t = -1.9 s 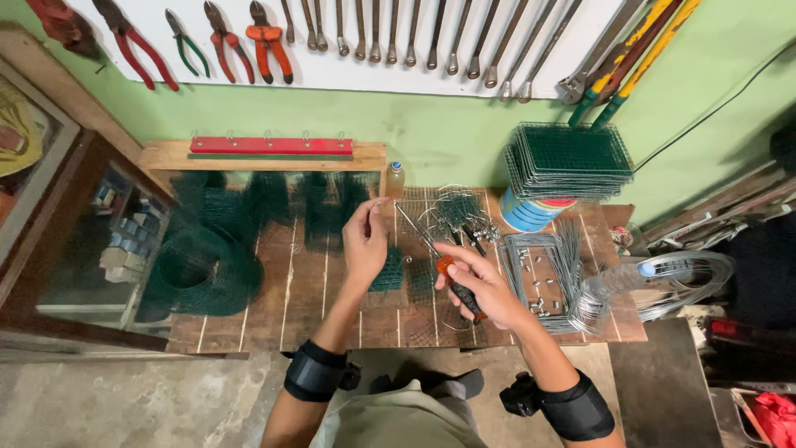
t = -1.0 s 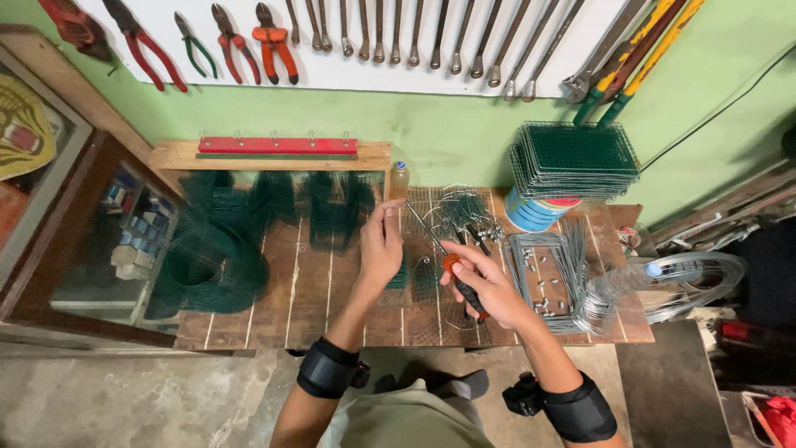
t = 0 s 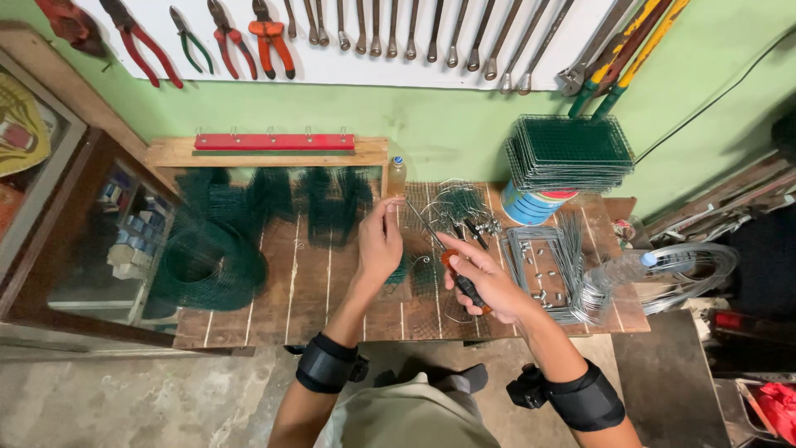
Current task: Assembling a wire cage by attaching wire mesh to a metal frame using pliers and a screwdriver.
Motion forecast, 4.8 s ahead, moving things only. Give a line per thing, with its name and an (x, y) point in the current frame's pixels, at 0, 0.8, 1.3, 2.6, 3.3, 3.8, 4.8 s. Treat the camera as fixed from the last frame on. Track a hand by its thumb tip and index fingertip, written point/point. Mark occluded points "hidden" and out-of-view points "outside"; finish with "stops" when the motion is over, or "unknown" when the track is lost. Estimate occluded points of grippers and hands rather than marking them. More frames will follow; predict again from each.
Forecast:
orange and black screwdriver: (445, 255) (442, 239) (447, 237) (471, 204) (461, 215) (464, 221) (490, 213)
small wire frame with mesh panel: (400, 246) (401, 254) (397, 255) (372, 239) (374, 235) (385, 229) (414, 264)
left hand: (392, 207)/(399, 199) (394, 211)/(400, 205) (395, 211)/(397, 214) (364, 211)/(367, 207) (367, 230)/(351, 218) (374, 219)/(361, 214) (458, 237)/(457, 228)
right hand: (454, 258)/(438, 235) (454, 266)/(438, 231) (480, 272)/(440, 224) (443, 223)/(457, 215) (424, 238)/(441, 229) (433, 239)/(446, 230) (470, 223)/(469, 224)

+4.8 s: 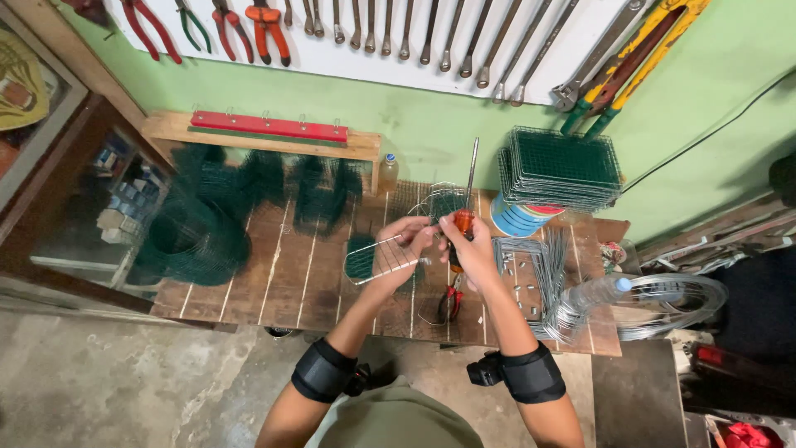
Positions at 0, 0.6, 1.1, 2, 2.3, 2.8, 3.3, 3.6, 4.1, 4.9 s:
orange and black screwdriver: (465, 214) (475, 265) (481, 265) (488, 262) (491, 260) (488, 263) (488, 248) (490, 251) (498, 258) (493, 257)
small wire frame with mesh panel: (386, 256) (375, 255) (379, 252) (394, 271) (393, 273) (384, 273) (383, 251) (386, 257) (400, 258) (395, 242)
left hand: (431, 234)/(432, 226) (423, 220)/(425, 213) (428, 221)/(429, 216) (434, 224)/(433, 219) (433, 222)/(432, 219) (427, 212)/(425, 206) (431, 201)/(430, 193) (435, 200)/(434, 194) (445, 210)/(444, 194) (448, 209)/(447, 203)
right hand: (445, 222)/(444, 223) (481, 291)/(482, 259) (488, 292)/(488, 260) (495, 290)/(478, 252) (497, 286)/(477, 249) (488, 285)/(475, 241) (487, 268)/(476, 227) (490, 270)/(479, 229) stops

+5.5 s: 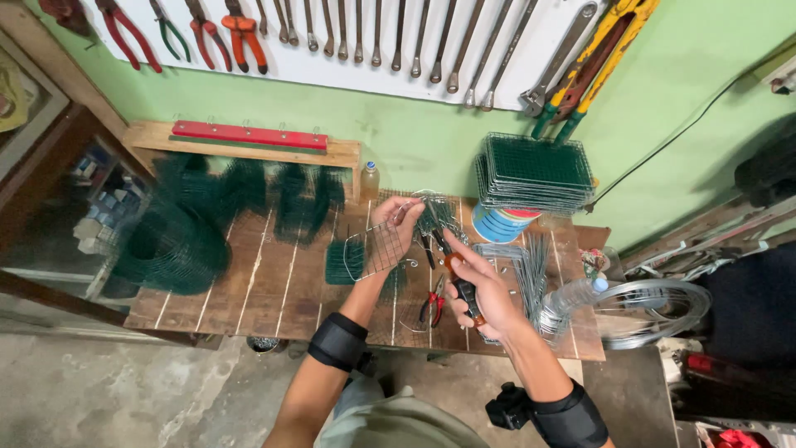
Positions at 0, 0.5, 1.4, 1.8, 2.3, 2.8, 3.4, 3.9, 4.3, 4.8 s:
orange and black screwdriver: (450, 260) (446, 258) (424, 225) (424, 180) (412, 191) (424, 223) (403, 219) stops
small wire frame with mesh panel: (378, 249) (391, 258) (317, 218) (319, 218) (326, 234) (325, 234) (307, 211) (309, 219) (305, 219) (312, 233)
left hand: (420, 203)/(420, 201) (421, 211)/(419, 210) (366, 182)/(369, 174) (377, 187)/(381, 178) (376, 194)/(378, 188) (367, 190)/(370, 185) (359, 196)/(362, 188) (342, 190)/(353, 184) (345, 195)/(353, 192) (361, 208)/(352, 201)
right hand: (456, 261)/(446, 232) (453, 255)/(443, 229) (400, 242)/(412, 234) (390, 192)/(410, 187) (382, 200)/(402, 201) (400, 228)/(413, 226) (376, 226)/(391, 221) (381, 224)/(396, 222) (381, 226)/(394, 225) (383, 225)/(391, 227)

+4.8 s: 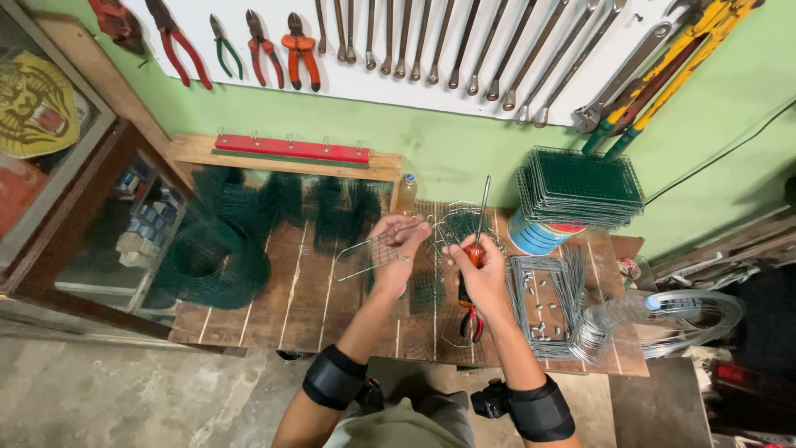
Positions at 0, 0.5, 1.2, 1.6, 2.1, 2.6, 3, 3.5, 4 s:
orange and black screwdriver: (475, 246) (458, 280) (463, 276) (473, 270) (467, 273) (466, 273) (465, 277) (471, 257) (480, 251)
left hand: (428, 229)/(418, 221) (404, 211)/(389, 207) (421, 213)/(417, 204) (423, 214)/(420, 211) (421, 213)/(417, 210) (419, 213)/(417, 211) (419, 218)/(418, 214) (420, 212)/(422, 208) (432, 219)/(430, 214)
right hand: (453, 247)/(461, 249) (443, 287)/(438, 268) (463, 274)/(446, 254) (478, 265)/(451, 253) (473, 264)/(446, 253) (470, 263)/(444, 251) (458, 273)/(444, 254) (472, 269)/(464, 233) (505, 276)/(484, 222)

